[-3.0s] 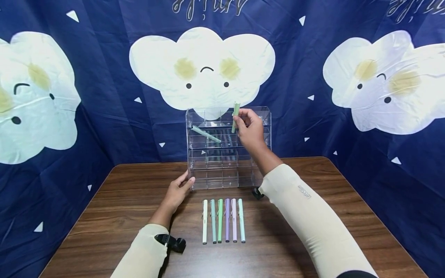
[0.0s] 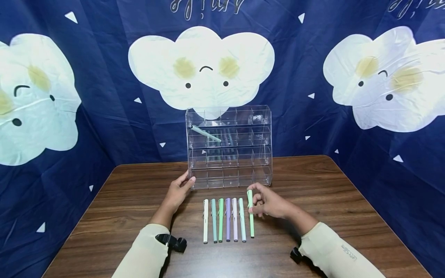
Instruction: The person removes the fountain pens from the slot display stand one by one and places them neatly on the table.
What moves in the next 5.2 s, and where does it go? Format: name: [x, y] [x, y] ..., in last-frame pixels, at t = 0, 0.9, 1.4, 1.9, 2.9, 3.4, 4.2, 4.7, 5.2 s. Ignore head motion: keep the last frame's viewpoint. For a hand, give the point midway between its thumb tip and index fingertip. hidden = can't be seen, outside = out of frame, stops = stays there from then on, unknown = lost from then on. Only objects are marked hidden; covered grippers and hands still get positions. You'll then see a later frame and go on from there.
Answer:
right hand: [242, 201] [239, 206] [239, 207] [239, 206] [238, 185] [233, 164] [209, 132] [198, 128] [195, 131]

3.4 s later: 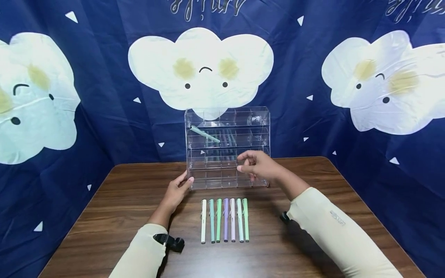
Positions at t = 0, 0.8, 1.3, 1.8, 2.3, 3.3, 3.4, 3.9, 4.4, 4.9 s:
pale teal fountain pen: [204, 134] [204, 134] [204, 134] [205, 134] [205, 133] [203, 122] [203, 119] [214, 109] [234, 134] [242, 159]
right hand: [231, 164] [208, 133] [197, 129] [194, 131] [192, 132] [195, 120] [195, 117] [205, 106] [222, 126] [229, 143]

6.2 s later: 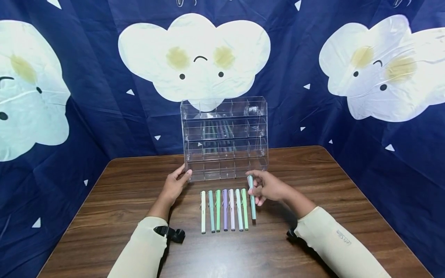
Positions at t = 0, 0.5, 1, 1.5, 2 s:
pale teal fountain pen: [252, 199] [252, 205] [251, 207] stops
right hand: [241, 184] [241, 192] [240, 196] stops

